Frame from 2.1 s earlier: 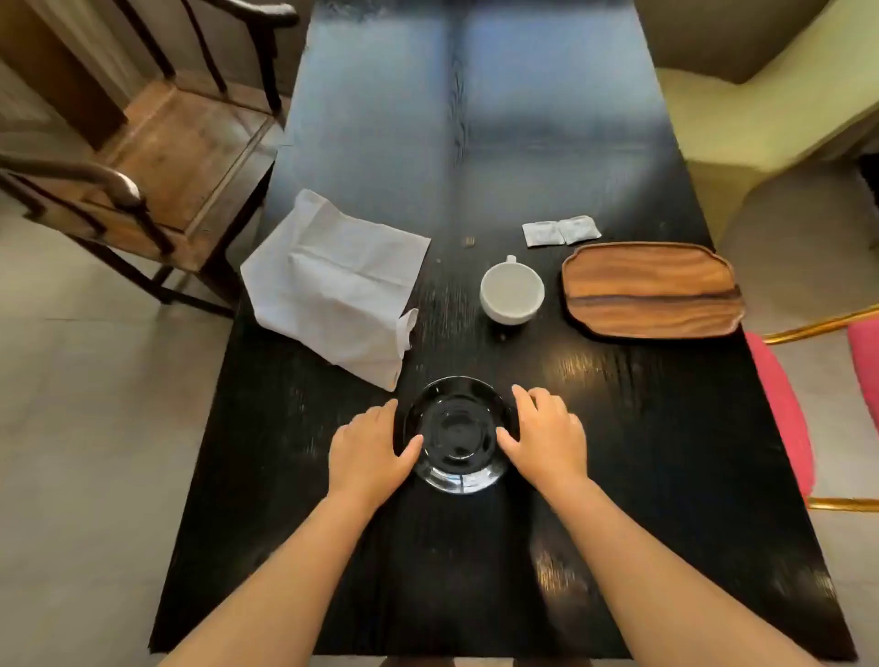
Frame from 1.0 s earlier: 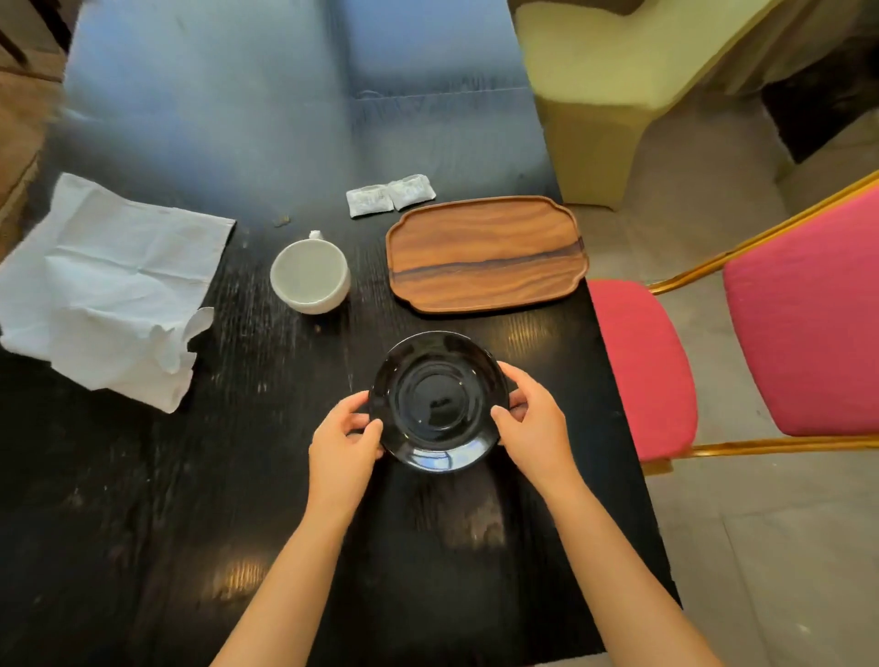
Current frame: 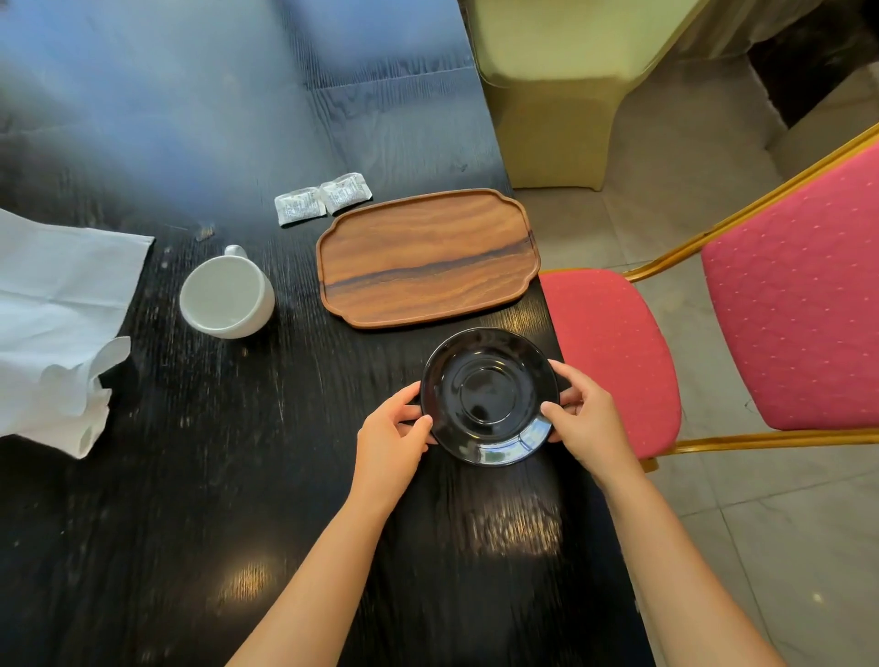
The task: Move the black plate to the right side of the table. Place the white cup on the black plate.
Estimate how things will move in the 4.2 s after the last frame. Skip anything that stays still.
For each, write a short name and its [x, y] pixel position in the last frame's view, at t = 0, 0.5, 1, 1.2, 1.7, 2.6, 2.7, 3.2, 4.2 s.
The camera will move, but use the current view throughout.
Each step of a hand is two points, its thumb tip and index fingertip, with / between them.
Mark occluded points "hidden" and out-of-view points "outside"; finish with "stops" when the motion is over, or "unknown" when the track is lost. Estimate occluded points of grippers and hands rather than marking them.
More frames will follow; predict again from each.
black plate: [490, 396] [473, 416] stops
white cup: [227, 296] [227, 296] [227, 296] [227, 301] [241, 348] [466, 377] [482, 380] [495, 387] [495, 382]
left hand: [428, 418]/[420, 376] [350, 407]/[337, 368] [233, 363]/[224, 330] [233, 356]/[224, 349] [199, 365]/[202, 345] [432, 388]/[428, 354] [448, 392]/[438, 356] [465, 397]/[451, 363] [385, 393]/[382, 370]
right hand: [547, 407]/[545, 358] [495, 364]/[506, 324] [283, 335]/[257, 302] [261, 338]/[269, 320] [267, 380]/[278, 362] [504, 383]/[491, 339] [519, 385]/[507, 344] [535, 390]/[527, 364] [496, 372]/[490, 341]

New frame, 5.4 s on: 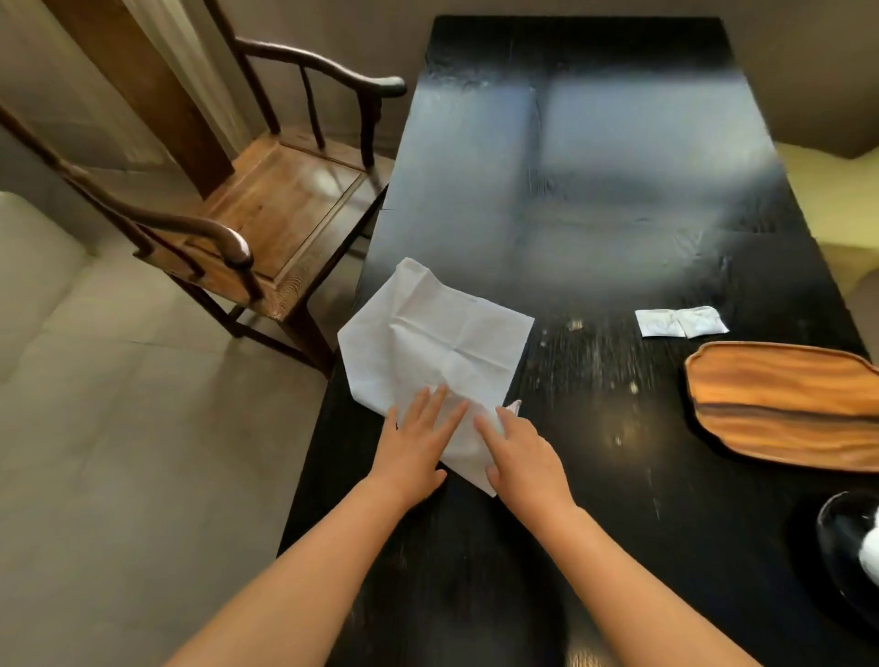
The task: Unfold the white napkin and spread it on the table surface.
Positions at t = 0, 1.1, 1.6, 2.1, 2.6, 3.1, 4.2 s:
white cloth napkin: [437, 364] [439, 465] [497, 471] [447, 421] [516, 304] [491, 502] [520, 602]
left hand: [444, 458]/[461, 397] [511, 482]/[431, 362] [349, 301]/[396, 295] [229, 239]/[239, 241] [209, 258]/[227, 244] outside outside
right hand: [496, 464]/[485, 422] [486, 369]/[484, 408] [604, 462]/[619, 477] [788, 316]/[779, 328] outside outside outside

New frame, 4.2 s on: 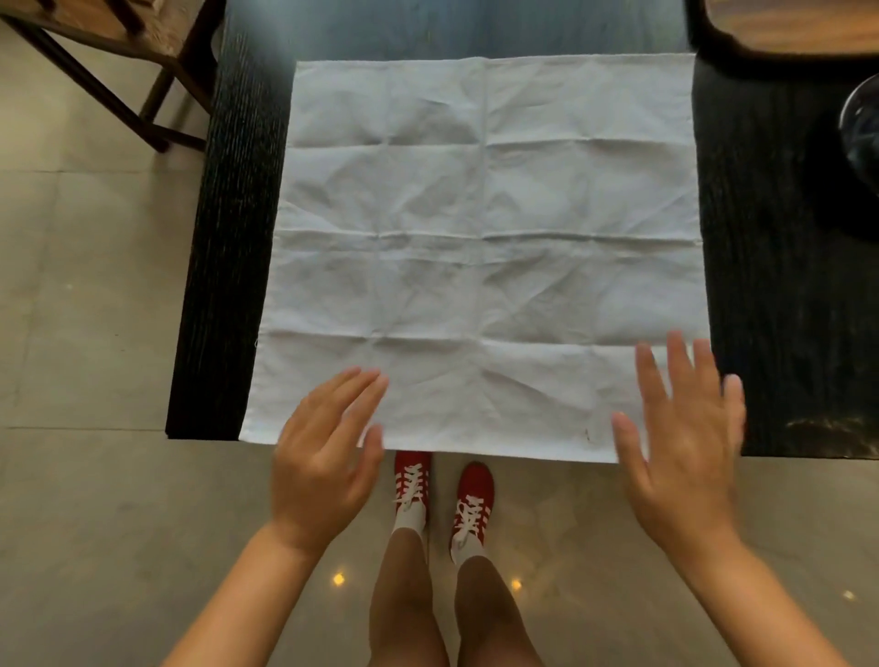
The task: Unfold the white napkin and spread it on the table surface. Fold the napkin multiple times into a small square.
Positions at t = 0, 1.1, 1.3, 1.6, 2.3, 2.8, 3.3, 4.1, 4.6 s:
white cloth napkin: [481, 254] [481, 254] [481, 254] [481, 254] [481, 254] [481, 254] [481, 254] [479, 278] [484, 233]
left hand: [396, 406]/[394, 358] [481, 281]/[480, 216] [417, 248]/[406, 182] [383, 169]/[343, 103] [383, 123]/[389, 64] [415, 246]/[411, 172] [342, 442]/[344, 402] [295, 312]/[304, 307] [342, 144]/[342, 147]
right hand: [607, 402]/[631, 339] [502, 263]/[507, 215] [570, 232]/[586, 173] [586, 175]/[620, 113] [599, 109]/[595, 49] [575, 240]/[581, 178] [599, 459]/[591, 407] [665, 323]/[648, 309] [606, 140]/[610, 140]

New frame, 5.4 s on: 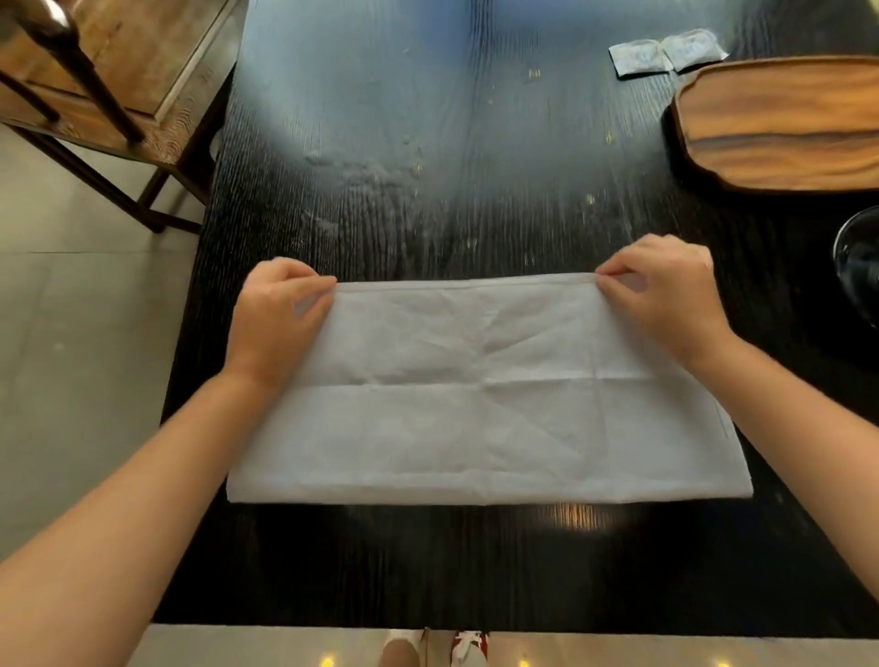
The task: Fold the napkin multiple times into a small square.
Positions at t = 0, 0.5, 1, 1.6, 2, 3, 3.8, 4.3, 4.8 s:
white cloth napkin: [483, 389] [495, 457] [495, 457] [495, 457] [495, 457] [495, 457] [499, 471] [492, 496] [400, 463]
left hand: [327, 300]/[326, 290] [480, 400]/[469, 343] [355, 416]/[329, 353] [440, 515]/[404, 434] [384, 532]/[341, 446] [401, 541]/[349, 449] [641, 572]/[596, 475] [660, 331]/[628, 361] [355, 361]/[367, 346]
right hand: [606, 284]/[605, 289] [493, 395]/[494, 339] [626, 385]/[651, 320] [627, 386]/[653, 319] [573, 403]/[613, 331] [723, 516]/[780, 460] [773, 540]/[759, 527] [616, 522]/[619, 524] [332, 567]/[339, 542]

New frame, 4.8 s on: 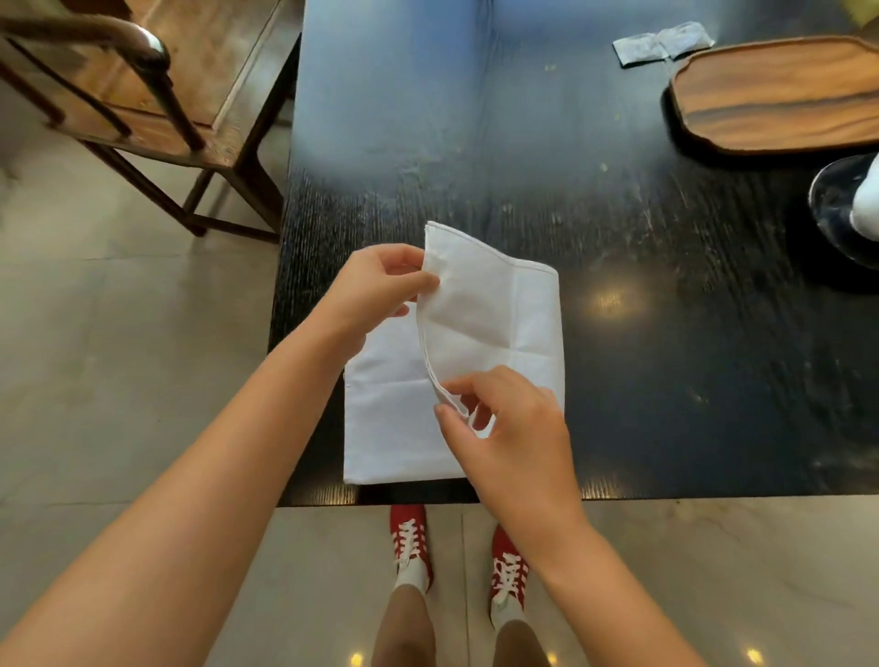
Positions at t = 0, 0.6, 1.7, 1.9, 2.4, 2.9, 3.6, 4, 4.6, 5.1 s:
white cloth napkin: [467, 358] [437, 380] [426, 381] [426, 381] [426, 381] [426, 381] [443, 405] [447, 424] [443, 383] [447, 374]
left hand: [429, 284]/[436, 275] [341, 338]/[342, 341] [360, 345]/[358, 299] [361, 346]/[361, 300] [428, 418]/[414, 359] [405, 425]/[389, 365] [370, 502]/[377, 468] [357, 503]/[361, 487] [342, 366]/[346, 367] [342, 350]/[319, 322]
right hand: [435, 405]/[436, 393] [357, 475]/[346, 471] [424, 345]/[430, 294] [498, 331]/[508, 282] [496, 331]/[505, 281] [473, 447]/[477, 387] [536, 492]/[522, 433] [556, 491]/[551, 481] [533, 321]/[530, 318] [525, 311]/[530, 285]

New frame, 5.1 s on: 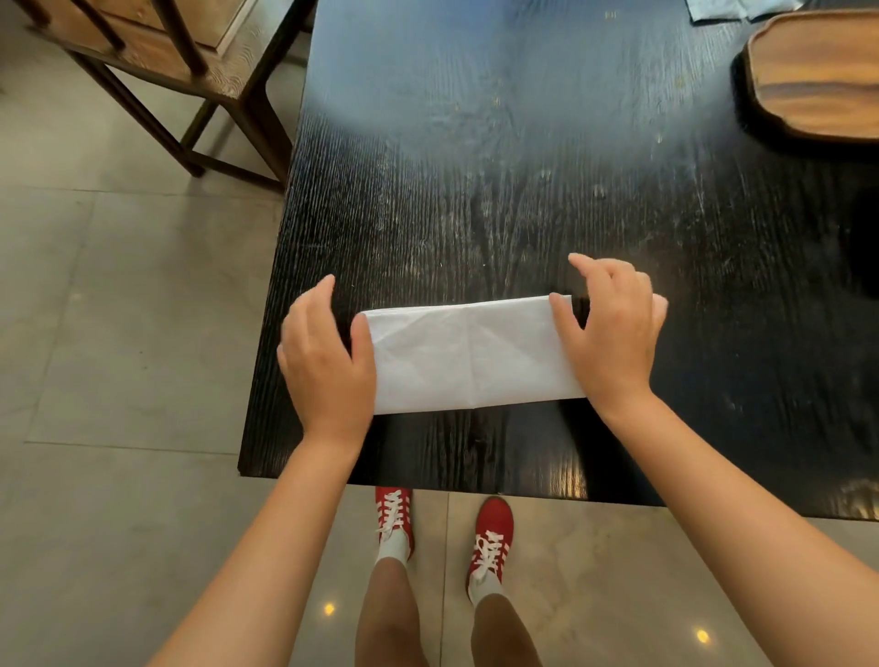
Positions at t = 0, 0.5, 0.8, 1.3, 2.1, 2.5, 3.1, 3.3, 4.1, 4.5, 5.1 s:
white cloth napkin: [471, 353] [465, 354] [465, 354] [469, 400] [524, 402] [527, 387] [525, 334] [529, 333] [518, 348] stops
left hand: [357, 316]/[333, 281] [457, 354]/[444, 301] [419, 368]/[392, 308] [460, 360]/[417, 302] [560, 393]/[587, 322] [465, 434]/[482, 389] [489, 344]/[465, 291] [522, 324]/[510, 265] [521, 335]/[511, 279] [472, 329]/[449, 292] [486, 343]/[501, 338]
right hand: [564, 293]/[573, 265] [480, 353]/[481, 300] [514, 347]/[512, 287] [509, 463]/[539, 394] [575, 506]/[555, 489] [587, 448]/[574, 437] [567, 283]/[563, 273] [564, 279]/[561, 256] [534, 330]/[547, 274] [533, 341]/[546, 285] [540, 342]/[573, 282]

